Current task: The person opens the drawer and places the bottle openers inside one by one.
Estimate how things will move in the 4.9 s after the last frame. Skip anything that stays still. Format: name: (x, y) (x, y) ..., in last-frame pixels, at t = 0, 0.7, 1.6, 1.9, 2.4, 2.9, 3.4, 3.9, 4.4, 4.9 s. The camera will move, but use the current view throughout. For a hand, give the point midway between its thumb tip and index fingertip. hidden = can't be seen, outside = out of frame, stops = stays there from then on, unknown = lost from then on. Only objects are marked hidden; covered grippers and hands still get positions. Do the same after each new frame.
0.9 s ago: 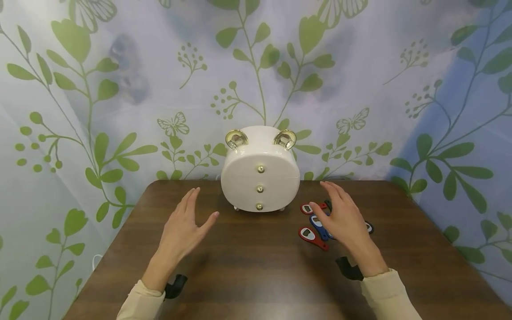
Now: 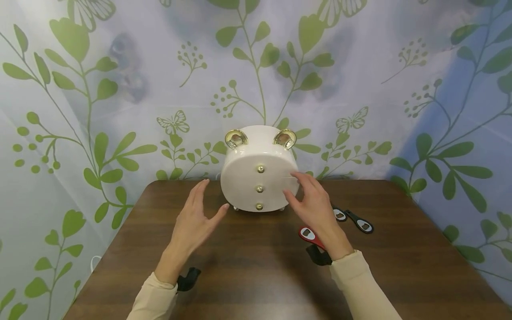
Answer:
left hand: (221, 194) (229, 188) (235, 184) (236, 179) (239, 173) (242, 169) stops
right hand: (292, 183) (278, 179) (268, 175) (266, 174) (265, 173) (265, 172) (263, 171) (263, 171) (263, 175) (265, 181)

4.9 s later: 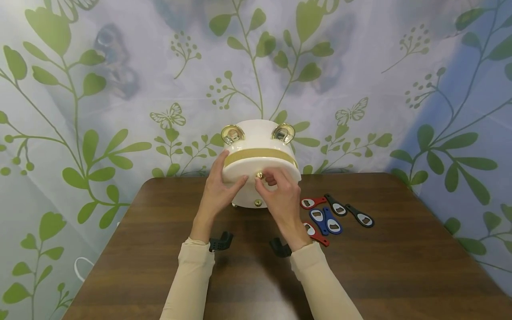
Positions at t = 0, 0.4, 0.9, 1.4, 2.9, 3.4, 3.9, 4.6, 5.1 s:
right hand: (262, 176) (263, 181) (264, 189) (265, 191) (338, 180) (338, 196) (342, 204) stops

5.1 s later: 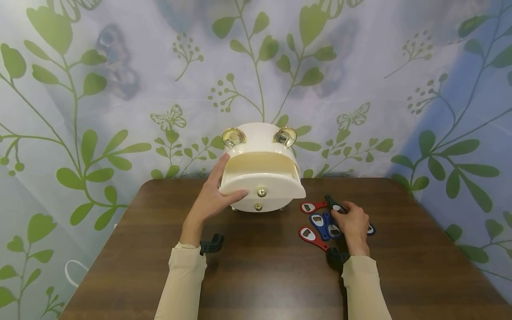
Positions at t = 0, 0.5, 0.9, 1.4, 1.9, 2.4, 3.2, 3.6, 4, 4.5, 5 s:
black bottle opener: (336, 206) (337, 184) (330, 171) (311, 170) (299, 169) (293, 172) hidden hidden hidden hidden hidden
right hand: (343, 207) (345, 185) (337, 173) (319, 170) (308, 170) (300, 169) (297, 172) (300, 172) (314, 170) (325, 171) (340, 172)

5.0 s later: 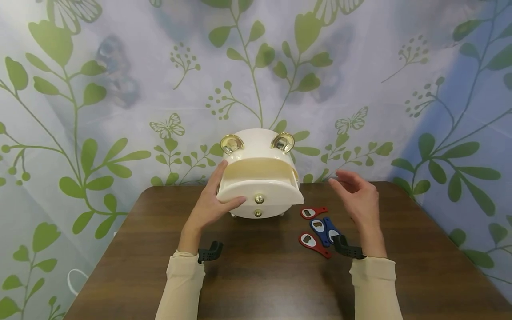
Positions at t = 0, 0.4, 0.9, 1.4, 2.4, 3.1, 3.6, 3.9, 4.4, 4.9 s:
black bottle opener: (364, 230) (364, 230) (364, 230) (364, 230) (360, 222) (359, 223) (357, 223) (357, 224) (357, 217) (354, 205)
right hand: (338, 176) (354, 180) (372, 189) (376, 201) (362, 219) (362, 220) (360, 220) (359, 220) (359, 211) (356, 193)

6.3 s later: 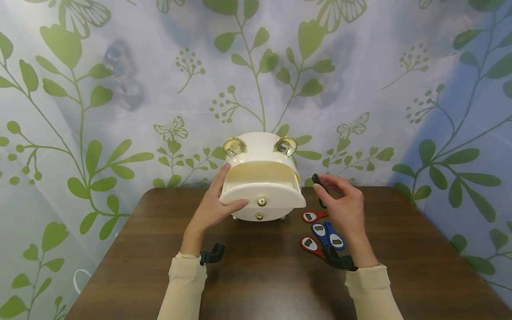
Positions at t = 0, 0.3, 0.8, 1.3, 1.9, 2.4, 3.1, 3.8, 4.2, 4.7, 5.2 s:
black bottle opener: (320, 189) (311, 190) (300, 183) (296, 179) (284, 177) hidden hidden hidden hidden hidden hidden
right hand: (321, 181) (312, 183) (299, 178) (293, 174) (286, 174) (285, 175) (288, 179) (277, 196) (266, 202) stops

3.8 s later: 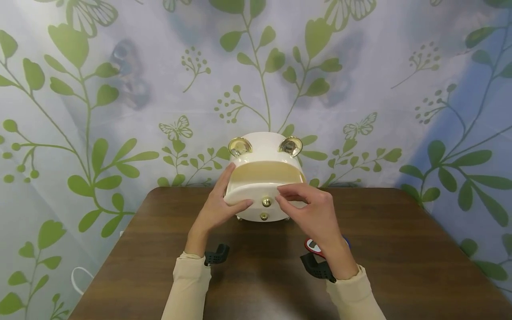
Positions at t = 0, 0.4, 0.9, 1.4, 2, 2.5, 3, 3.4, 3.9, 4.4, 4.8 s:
white top drawer with gold knob: (266, 191) (266, 191) (265, 192) (266, 192) (266, 190) (266, 189) (266, 186) (266, 182) (265, 179) stops
right hand: (282, 196) (271, 203) (270, 204) (271, 205) (271, 203) (270, 201) (271, 197) (269, 191) (270, 184) stops

